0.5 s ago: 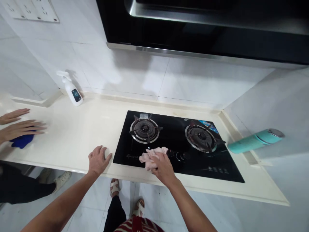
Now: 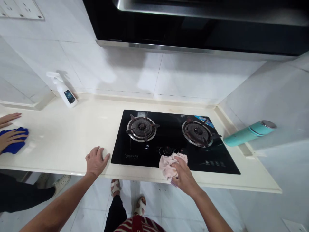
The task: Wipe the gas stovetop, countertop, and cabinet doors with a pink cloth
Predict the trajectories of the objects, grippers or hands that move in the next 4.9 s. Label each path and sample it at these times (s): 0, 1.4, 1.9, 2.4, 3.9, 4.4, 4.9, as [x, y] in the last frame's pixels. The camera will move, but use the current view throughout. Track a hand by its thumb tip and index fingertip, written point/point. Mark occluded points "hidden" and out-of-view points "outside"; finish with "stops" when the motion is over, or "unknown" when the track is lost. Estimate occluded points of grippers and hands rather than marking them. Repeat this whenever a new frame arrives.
pink cloth: [171, 166] hidden [128, 179] [144, 161] [214, 186] [221, 185] [229, 183]

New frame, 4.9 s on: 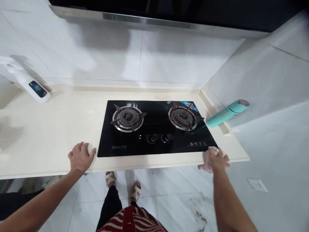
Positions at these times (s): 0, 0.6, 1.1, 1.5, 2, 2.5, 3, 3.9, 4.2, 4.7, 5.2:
pink cloth: [210, 160] [167, 157] [134, 156] [129, 159] [120, 156] [122, 149] [101, 143] [124, 148] [123, 166] [125, 165] [43, 173]
left hand: [94, 149]/[89, 145] [94, 150]/[89, 146] [94, 151]/[89, 147] [94, 151]/[89, 147] [85, 157]/[84, 154] [132, 153]/[128, 141] [105, 143]/[106, 136] [133, 155]/[134, 145] [132, 178]/[136, 167] [129, 180]/[137, 178] [46, 181]/[57, 183]

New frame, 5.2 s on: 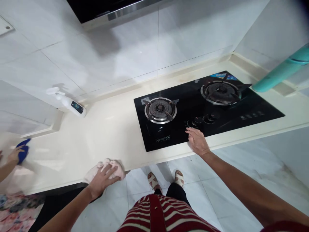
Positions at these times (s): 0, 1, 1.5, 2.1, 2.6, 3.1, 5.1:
pink cloth: [105, 171] [110, 166] [112, 162] [105, 174] [108, 163] [138, 138] [218, 152]
left hand: [111, 178]/[119, 178] [101, 161]/[96, 156] [113, 160]/[102, 155] [96, 162]/[101, 162] [113, 163]/[108, 155] [136, 128]/[134, 121] [230, 150]/[210, 144]
right hand: [189, 136]/[185, 133] [190, 137]/[186, 134] [190, 137]/[186, 134] [189, 137]/[185, 133] [188, 136]/[184, 133] [190, 136]/[185, 133] [241, 161]/[231, 159]

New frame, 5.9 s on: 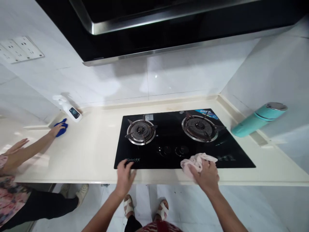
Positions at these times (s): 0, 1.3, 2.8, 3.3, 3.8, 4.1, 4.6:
pink cloth: [197, 165] [140, 186] outside [163, 217] [112, 196] [92, 178] [97, 141]
left hand: [133, 170]/[132, 163] [136, 208]/[135, 178] outside/[186, 198] [155, 205]/[158, 200] [93, 193]/[107, 184] [74, 176]/[89, 170] [79, 157]/[87, 151]
right hand: [190, 165]/[198, 160] [144, 179]/[147, 174] outside unknown

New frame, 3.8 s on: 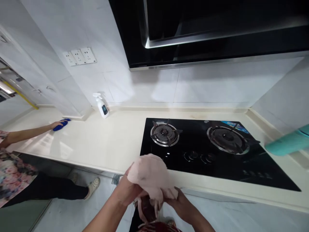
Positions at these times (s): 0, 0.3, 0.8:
pink cloth: [151, 179] [133, 161] [131, 133]
left hand: [144, 169]/[151, 166] [125, 154]/[132, 153] [113, 145]/[116, 142]
right hand: [162, 191]/[157, 180] [138, 170]/[140, 157] [131, 137]/[130, 131]

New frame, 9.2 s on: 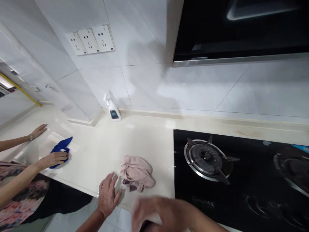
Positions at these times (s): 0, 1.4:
pink cloth: [137, 173] [172, 169]
left hand: [120, 189]/[118, 177] [113, 175]/[110, 168]

